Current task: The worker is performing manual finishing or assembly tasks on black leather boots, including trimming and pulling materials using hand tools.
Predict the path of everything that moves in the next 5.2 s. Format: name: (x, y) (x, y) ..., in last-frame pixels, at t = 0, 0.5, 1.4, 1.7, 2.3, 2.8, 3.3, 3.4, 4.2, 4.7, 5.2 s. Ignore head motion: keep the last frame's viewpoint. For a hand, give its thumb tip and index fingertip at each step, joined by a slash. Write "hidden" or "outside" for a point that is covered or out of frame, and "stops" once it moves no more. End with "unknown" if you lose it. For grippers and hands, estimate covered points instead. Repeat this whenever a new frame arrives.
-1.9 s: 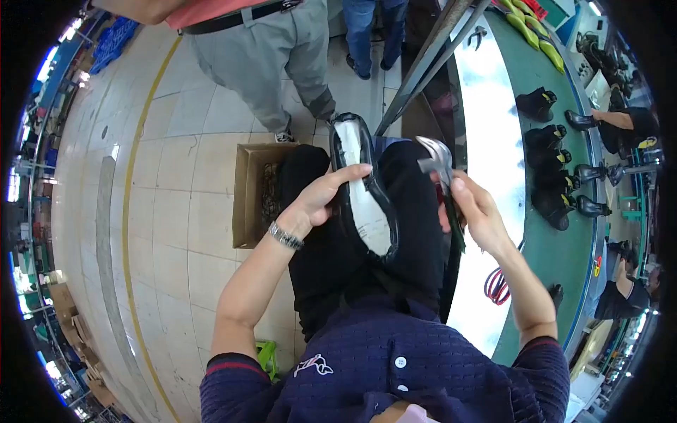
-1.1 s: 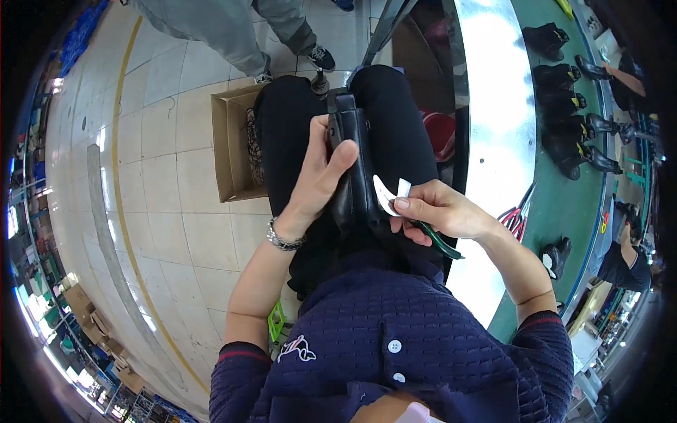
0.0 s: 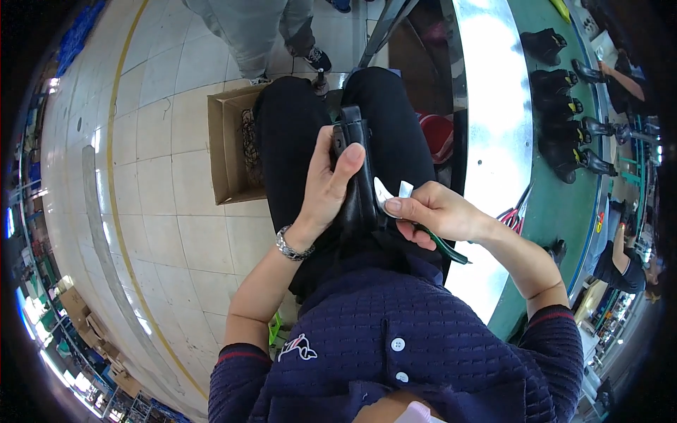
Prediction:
black leather ankle boot: (357, 178) (370, 199) (522, 180) (555, 246) (547, 268) stops
black leather ankle boot: (563, 160) (563, 160) (563, 160) (563, 160) (574, 159) (459, 134) (376, 176) (370, 186) (361, 165) (362, 177) (360, 144)
green-handled lasting pliers: (415, 217) (447, 209) (498, 180) (498, 180) (498, 180) (498, 180) (498, 180) (498, 180) (458, 186) (420, 210) (421, 184)
left hand: (360, 146)/(354, 144) (323, 134)/(374, 151) (409, 66)/(432, 85) (405, 75)/(425, 93) (405, 112)/(411, 111) (411, 180)/(436, 85) (360, 267)/(333, 141) (349, 214)/(326, 116) (369, 131)/(362, 127) (367, 142)/(361, 135) (338, 154)/(340, 96)
right hand: (387, 199)/(419, 242) (425, 206)/(436, 228) (509, 227)/(513, 213) (547, 245)/(546, 253) (586, 164)/(582, 167) (538, 78)/(539, 118) (367, 110)/(389, 132) (357, 132)/(374, 147) (458, 180)/(444, 184) (390, 202)/(431, 235) (394, 158)/(415, 203)

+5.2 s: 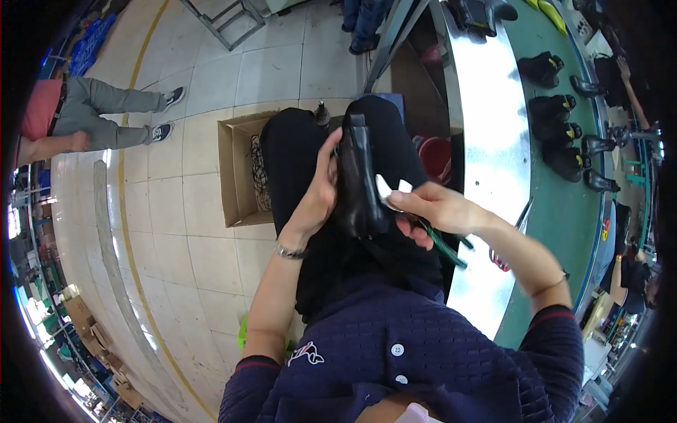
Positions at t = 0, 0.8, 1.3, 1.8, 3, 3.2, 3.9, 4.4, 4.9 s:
black leather ankle boot: (359, 180) (322, 160) (339, 156) (338, 155) (335, 158) (323, 160) (312, 158) (325, 155) (332, 151)
green-handled lasting pliers: (417, 216) (439, 151) (360, 106) (360, 110) (328, 63) (377, 102) (484, 155) stops
red-handled scissors: (512, 239) (512, 239) (512, 239) (512, 239) (512, 239) (512, 239) (509, 238) (402, 200) (369, 172)
thin black band: hidden (311, 126) (326, 128) (326, 127) (324, 125) (313, 126) (296, 120) (314, 116) (321, 113)
left hand: (337, 192)/(340, 132) (305, 125)/(308, 118) (312, 93)/(312, 76) (310, 93)/(317, 75) (312, 103)/(307, 82) (310, 143)/(292, 112) (301, 185)/(309, 181) (322, 181)/(317, 183) (330, 184)/(303, 170)
right hand: (389, 194)/(410, 234) (439, 173)/(431, 128) (361, 107)/(354, 89) (362, 131)/(354, 87) (353, 96)/(316, 43) (387, 127)/(384, 70) (496, 252)/(510, 252) (441, 223)/(393, 238) (364, 195)/(373, 222)

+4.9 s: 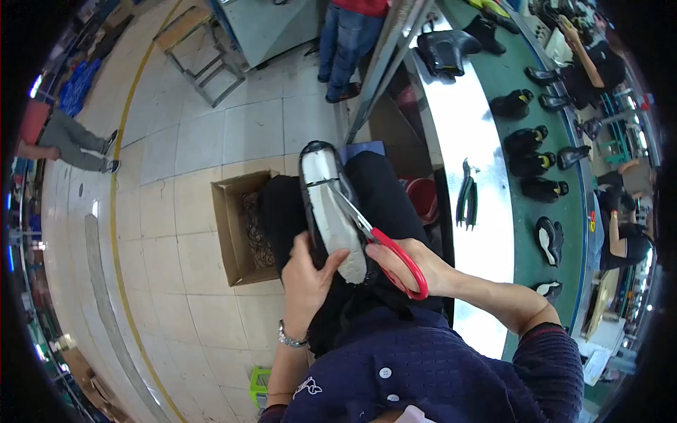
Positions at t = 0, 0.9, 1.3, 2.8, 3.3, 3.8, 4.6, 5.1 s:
black leather ankle boot: (334, 215) (338, 211) (348, 205) (334, 139) (349, 133) (341, 141) (362, 165) (360, 163)
green-handled lasting pliers: (467, 194) (467, 194) (471, 186) (366, 151) (406, 142) (379, 141) (413, 110) (399, 139)
red-handled scissors: (376, 235) (498, 257) stops
thin black band: (323, 182) (179, 210) hidden hidden hidden hidden hidden hidden
left hand: (339, 246)/(311, 235) (196, 215)/(173, 213) (349, 206)/(320, 215) (351, 106)/(346, 113) (351, 164)/(335, 102) (353, 167)/(344, 119) (381, 176)/(372, 141) (383, 175)/(374, 141)
right hand: (375, 255)/(382, 275) (480, 202)/(490, 194) (465, 188)/(476, 178) (371, 147)/(363, 134) (387, 143)/(388, 144) (386, 169)/(370, 129) (415, 132)/(411, 87) (413, 152)/(396, 114)

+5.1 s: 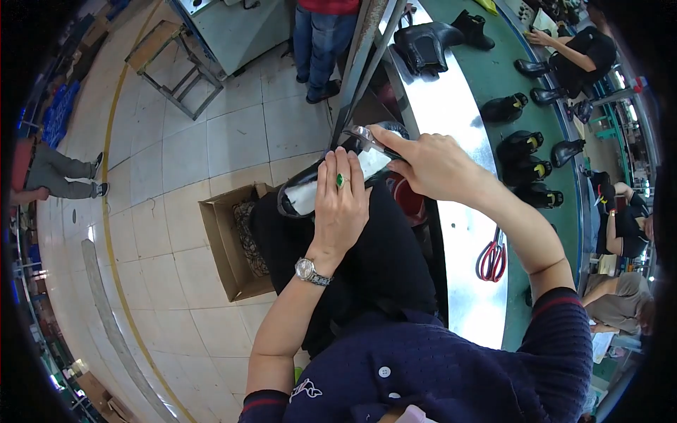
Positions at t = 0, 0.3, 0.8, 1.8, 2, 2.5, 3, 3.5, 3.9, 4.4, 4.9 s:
black leather ankle boot: (344, 171) (343, 169) (340, 169) (347, 175) (344, 200) (304, 241) (320, 233) (318, 233) (318, 239) (317, 236) (322, 234)
green-handled lasting pliers: (381, 148) (374, 148) (372, 123) (352, 175) (407, 176) (364, 250) (334, 249) (337, 252) (279, 211) (299, 238) (351, 259)
left hand: (367, 185)/(354, 152) (367, 185)/(354, 153) (340, 192)/(330, 153) (313, 213)/(292, 156) (333, 232)/(271, 178) (284, 234)/(282, 244) (314, 263)/(299, 237) (302, 226)/(299, 203) (314, 229)/(299, 201) (320, 247)/(315, 216) (287, 253)/(315, 229)
right hand: (396, 161)/(376, 122) (391, 163)/(370, 120) (378, 162)/(367, 110) (364, 190)/(347, 148) (404, 195)/(399, 158) (368, 269)/(348, 230) (359, 260)/(317, 237) (360, 261)/(314, 234) (317, 215)/(263, 196) (330, 240)/(276, 223) (376, 245)/(323, 264)

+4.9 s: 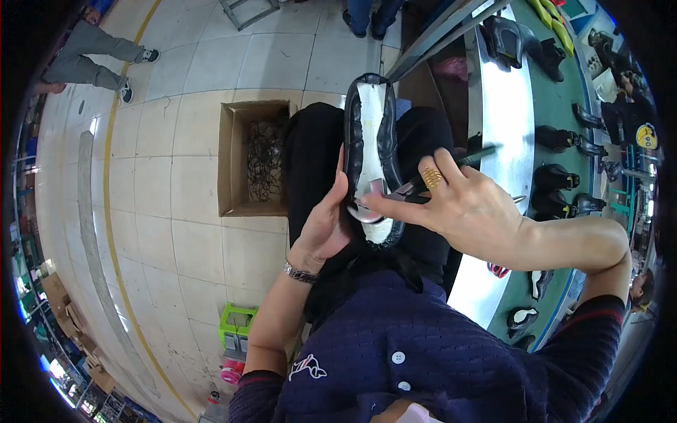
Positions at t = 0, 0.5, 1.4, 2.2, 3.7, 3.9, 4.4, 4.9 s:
black leather ankle boot: (372, 162) (371, 160) (379, 160) (387, 222) (383, 219) (384, 228) (383, 204) (392, 217)
green-handled lasting pliers: (410, 194) (353, 181) (432, 119) (424, 255) (426, 254) (427, 258) (428, 237) (478, 179)
left hand: (328, 169)/(364, 156) (365, 183)/(356, 153) (370, 138)/(371, 127) (378, 238)/(373, 174) (378, 182)/(383, 190) (378, 188)/(384, 199) (376, 160)/(385, 176) (384, 247)/(366, 205)
right hand: (439, 189)/(378, 189) (407, 190)/(339, 176) (443, 152)/(433, 118) (423, 250)/(414, 270) (412, 241)/(428, 274) (406, 252)/(434, 279) (411, 223)/(434, 257) (472, 174)/(476, 154)

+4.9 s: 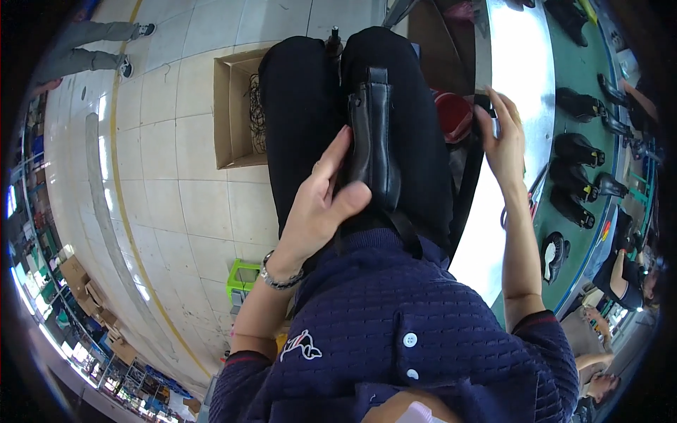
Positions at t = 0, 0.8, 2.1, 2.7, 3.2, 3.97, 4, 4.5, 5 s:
black leather ankle boot: (372, 146) (368, 148) (368, 130) (453, 120) (500, 139) (548, 321) (539, 307) stops
black leather ankle boot: (572, 208) (572, 208) (572, 208) (572, 208) (572, 208) (572, 208) (572, 208) (574, 220) (591, 206)
green-handled lasting pliers: (490, 118) (505, 135) stops
left hand: (357, 180)/(345, 134) (387, 207)/(344, 146) (328, 106)/(378, 114) (413, 112)/(409, 103) (485, 116)/(463, 105) (499, 124)/(501, 117) (497, 122)/(500, 115) (471, 115)/(473, 106) (490, 134)/(493, 119)
right hand: (481, 109)/(486, 87) (358, 74)/(338, 90) (467, 196)/(464, 143) (451, 93)/(459, 52) (486, 100)/(499, 84) (527, 301)/(528, 289) (535, 291)/(533, 278) (558, 206)/(573, 224) (585, 197)/(585, 209)

